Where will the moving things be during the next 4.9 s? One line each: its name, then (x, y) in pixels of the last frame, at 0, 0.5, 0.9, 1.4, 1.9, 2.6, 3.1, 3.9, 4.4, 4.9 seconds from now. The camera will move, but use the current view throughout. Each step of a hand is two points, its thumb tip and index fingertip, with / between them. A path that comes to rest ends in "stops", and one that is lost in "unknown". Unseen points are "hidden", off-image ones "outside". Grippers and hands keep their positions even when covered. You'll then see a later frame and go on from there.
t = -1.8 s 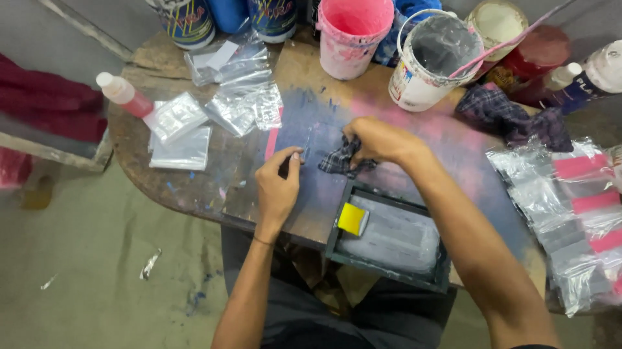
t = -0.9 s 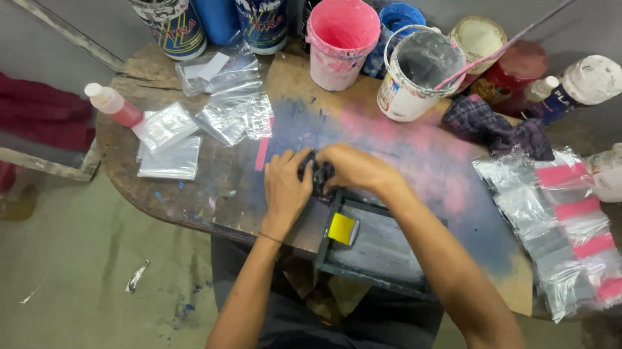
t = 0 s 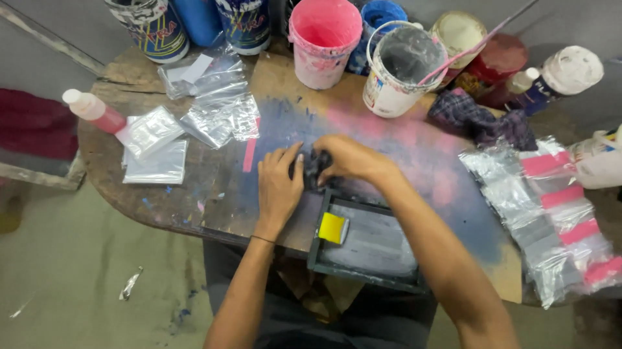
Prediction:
dark plaid rag: (314, 167) (431, 178) (401, 176) (411, 180) (416, 181) (376, 138) (355, 161) (314, 159) (314, 156) (316, 161)
left hand: (300, 157)/(301, 145) (307, 162)/(311, 155) (309, 162)/(312, 157) (309, 162)/(312, 157) (310, 162)/(313, 157) (309, 163)/(312, 159) (306, 163)/(309, 156) (304, 170)/(305, 163) (304, 168)/(308, 158) (301, 167)/(303, 162)
right hand: (318, 188)/(313, 159) (436, 188)/(443, 172) (410, 187)/(410, 167) (421, 195)/(425, 182) (423, 193)/(433, 185) (382, 142)/(378, 135) (366, 166)/(362, 158) (310, 156)/(302, 146) (310, 153)/(308, 143) (305, 159)/(305, 149)

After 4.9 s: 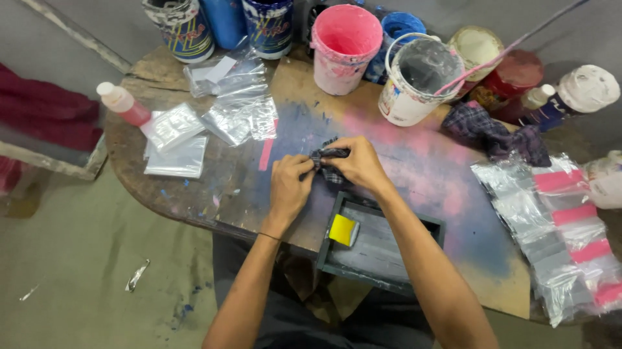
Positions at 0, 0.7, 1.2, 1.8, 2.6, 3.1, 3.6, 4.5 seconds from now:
dark plaid rag: (328, 165) (210, 184) stops
strip of clear plastic bags: (253, 118) (253, 118) (252, 120) (311, 140) (394, 166) stops
left hand: (315, 169)/(318, 164) (262, 173)/(267, 154) (239, 163)/(231, 147) (275, 162)/(277, 149) (331, 150)/(338, 142) (336, 150)/(342, 144) (341, 153)/(345, 145) (335, 147)/(336, 135)
right hand: (319, 161)/(321, 152) (249, 164)/(237, 163) (263, 148)/(260, 145) (355, 154)/(350, 146) (468, 177)/(452, 167) (451, 183)/(455, 170) (455, 184)/(462, 179) (447, 182)/(455, 170)

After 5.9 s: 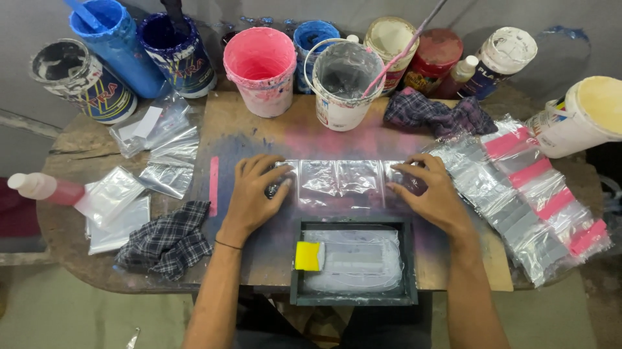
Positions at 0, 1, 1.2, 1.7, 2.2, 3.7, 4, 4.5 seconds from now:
left hand: (288, 182)/(291, 171) (289, 135)/(286, 107) (290, 138)/(288, 112) (278, 178)/(283, 162) (271, 183)/(275, 173) (272, 192)/(276, 178) stops
right hand: (392, 187)/(395, 167) (347, 132)/(340, 120) (348, 133)/(342, 119) (408, 159)/(406, 153) (411, 179)/(411, 164) (407, 186)/(412, 173) (410, 183)/(414, 172) (413, 184)/(416, 172)

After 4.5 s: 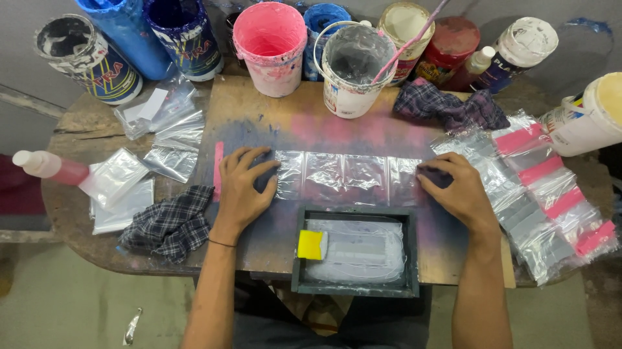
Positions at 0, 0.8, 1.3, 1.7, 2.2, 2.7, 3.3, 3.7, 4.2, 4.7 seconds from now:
dark screen-printing frame: (356, 251) (357, 251) (338, 228) (303, 170) (298, 167) stops
strip of clear plastic bags: (345, 177) (330, 179) (338, 205) stops
left hand: (275, 178)/(279, 166) (277, 174)/(280, 164) (254, 160)/(258, 143) (240, 151)/(250, 146) (255, 158)/(255, 145) (255, 159)/(256, 146) (256, 159)/(257, 146) (256, 159)/(257, 147) (258, 160)/(259, 147) (258, 160)/(262, 145)
right hand: (419, 178)/(423, 166) (345, 217)/(340, 205) (343, 191)/(341, 181) (334, 158)/(340, 150) (327, 158)/(335, 150) (325, 158)/(334, 150) (326, 157)/(335, 149) (325, 158)/(336, 150) (322, 162)/(332, 149) (328, 154)/(331, 151)

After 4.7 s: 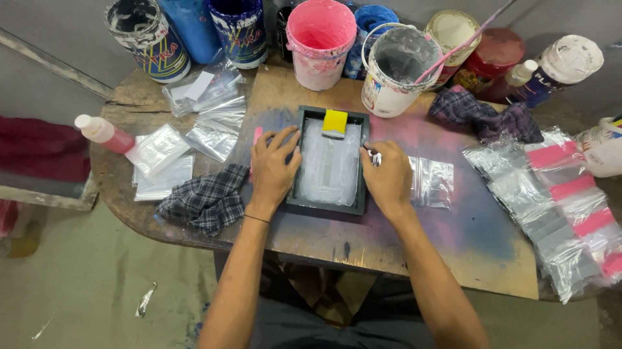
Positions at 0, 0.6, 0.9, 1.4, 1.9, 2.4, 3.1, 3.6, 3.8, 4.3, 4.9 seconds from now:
yellow squeegee: (334, 123) (331, 122) (330, 127) (324, 162) (324, 190) (334, 122) (331, 193) (322, 126) (320, 136) (316, 192) (327, 127)
right hand: (363, 150)/(366, 148) (335, 124)/(336, 109) (333, 129)/(332, 114) (337, 169)/(327, 165) (334, 196)/(326, 192) (340, 126)/(337, 124) (343, 203)/(331, 195) (327, 130)/(325, 127) (328, 136)/(323, 138) (327, 196)/(317, 197) (332, 130)/(330, 128)

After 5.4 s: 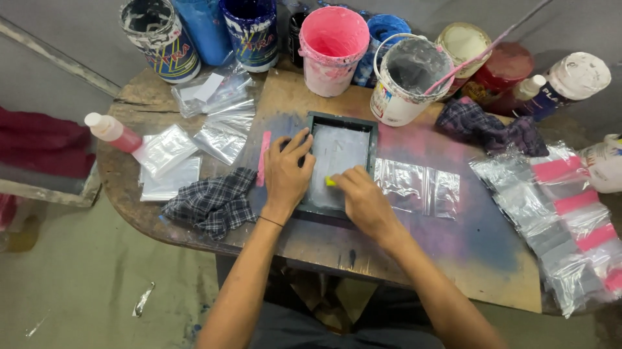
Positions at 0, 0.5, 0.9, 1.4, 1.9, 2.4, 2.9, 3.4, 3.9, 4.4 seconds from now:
yellow squeegee: (332, 181) (337, 166) (335, 147) (331, 195) (340, 133) (331, 187) (342, 154) (333, 164) (333, 187) (337, 153)
right hand: (344, 185)/(331, 184) (342, 169)/(336, 167) (338, 150)/(334, 148) (341, 201)/(329, 197) (343, 136)/(338, 132) (341, 191)/(329, 191) (345, 156)/(341, 153) (339, 169)/(332, 166) (342, 192)/(335, 194) (347, 156)/(337, 154)

